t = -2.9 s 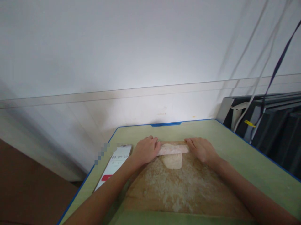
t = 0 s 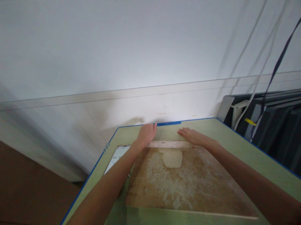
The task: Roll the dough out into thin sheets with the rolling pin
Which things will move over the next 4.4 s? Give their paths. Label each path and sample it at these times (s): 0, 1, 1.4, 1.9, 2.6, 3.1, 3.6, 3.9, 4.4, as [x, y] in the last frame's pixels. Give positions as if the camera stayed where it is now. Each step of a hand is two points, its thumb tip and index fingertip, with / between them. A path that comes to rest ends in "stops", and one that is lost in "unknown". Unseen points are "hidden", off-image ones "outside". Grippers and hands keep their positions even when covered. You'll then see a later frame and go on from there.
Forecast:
floured wooden rolling pin: [170, 144] [170, 154] [171, 156] [173, 161] [177, 171] [176, 171] [174, 173] [174, 174] [175, 163]
right hand: [178, 139]/[176, 134] [180, 148]/[178, 140] [181, 154]/[178, 143] [184, 163]/[179, 148] [188, 176]/[182, 156] [186, 174]/[181, 154] [185, 172]/[185, 161] [189, 170]/[194, 172] [192, 155]/[190, 154]

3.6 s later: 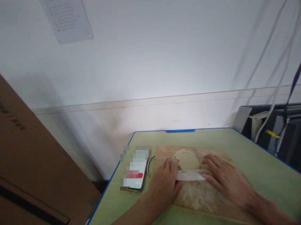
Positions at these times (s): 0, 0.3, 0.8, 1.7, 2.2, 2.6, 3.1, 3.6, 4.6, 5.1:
floured wooden rolling pin: [191, 175] [191, 176] [191, 166] [191, 163] [192, 168] [195, 176] [193, 168] [187, 162] [195, 178] [193, 169]
left hand: [181, 181]/[177, 167] [178, 182]/[171, 172] [173, 169]/[169, 164] [180, 168]/[175, 154] [183, 190]/[175, 157] [184, 200]/[177, 170] [169, 171]/[171, 165] [175, 170]/[170, 161] [178, 184]/[174, 169] [174, 173]/[174, 161]
right hand: [202, 175]/[201, 165] [207, 173]/[211, 176] [208, 159]/[206, 160] [204, 154]/[196, 149] [207, 165]/[196, 153] [215, 176]/[200, 156] [214, 170]/[206, 161] [203, 168]/[197, 153] [220, 196]/[209, 171] [213, 176]/[208, 167]

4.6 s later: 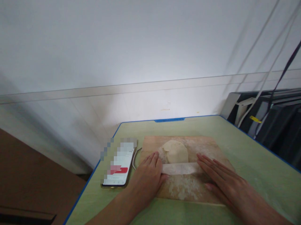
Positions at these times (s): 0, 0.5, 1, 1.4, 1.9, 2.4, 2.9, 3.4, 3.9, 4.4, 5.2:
floured wooden rolling pin: [182, 169] [181, 160] [178, 149] [179, 149] [178, 153] [179, 158] [182, 163] [179, 165] [171, 153] [173, 156] [176, 151]
left hand: [165, 177]/[161, 161] [160, 166]/[161, 154] [163, 146]/[159, 136] [167, 146]/[162, 138] [168, 154]/[164, 140] [173, 168]/[166, 143] [175, 185]/[167, 151] [162, 174]/[163, 161] [158, 159]/[156, 147] [162, 170]/[159, 150] [154, 155]/[155, 147]
right hand: [205, 184]/[196, 162] [199, 166]/[195, 156] [190, 140]/[185, 132] [188, 142]/[184, 135] [191, 149]/[186, 137] [196, 157]/[188, 140] [200, 170]/[193, 147] [198, 172]/[192, 155] [188, 153]/[184, 140] [194, 165]/[187, 146] [197, 154]/[191, 144]

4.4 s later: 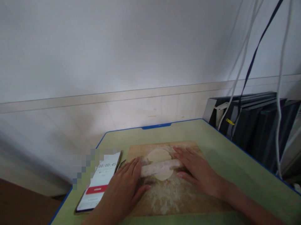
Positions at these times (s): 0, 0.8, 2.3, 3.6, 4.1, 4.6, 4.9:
floured wooden rolling pin: [159, 167] [161, 161] [166, 175] [166, 177] [168, 190] [162, 167] [163, 164]
left hand: [147, 184]/[144, 163] [138, 169]/[140, 159] [134, 185]/[146, 177] [152, 173]/[150, 153] [148, 197]/[150, 175] [151, 171]/[149, 163] [151, 157]/[146, 148]
right hand: [178, 174]/[172, 154] [181, 162]/[177, 151] [189, 173]/[182, 164] [175, 169]/[170, 153] [184, 189]/[178, 166] [174, 161]/[171, 146] [171, 155]/[171, 145]

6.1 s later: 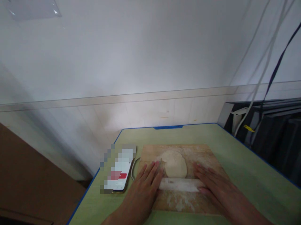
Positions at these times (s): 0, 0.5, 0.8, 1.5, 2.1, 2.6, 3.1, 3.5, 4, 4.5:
floured wooden rolling pin: [179, 185] [176, 166] [175, 162] [178, 175] [178, 169] [175, 159] [175, 156] [175, 153] [171, 150] [174, 151]
left hand: [153, 188]/[164, 173] [160, 171]/[161, 158] [165, 150]/[160, 141] [166, 179]/[161, 156] [157, 176]/[162, 161] [166, 150]/[161, 141] [164, 143]/[160, 150] [161, 140]/[158, 145] [159, 140]/[158, 137] [162, 150]/[159, 146]
right hand: [200, 191]/[192, 174] [191, 166]/[185, 151] [184, 153]/[182, 145] [195, 182]/[190, 159] [195, 177]/[190, 160] [184, 153]/[182, 145] [181, 145]/[182, 151] [182, 140]/[186, 149] [179, 136]/[185, 145] [184, 145]/[184, 148]

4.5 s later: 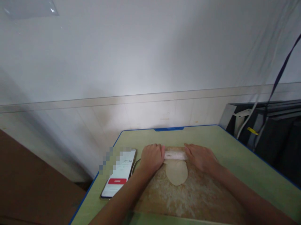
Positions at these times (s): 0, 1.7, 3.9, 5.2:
floured wooden rolling pin: [175, 155] [175, 149] [176, 149] [175, 162]
right hand: [185, 148]/[186, 152] [183, 145]/[184, 141] [183, 142]/[184, 139] [187, 159]/[185, 153]

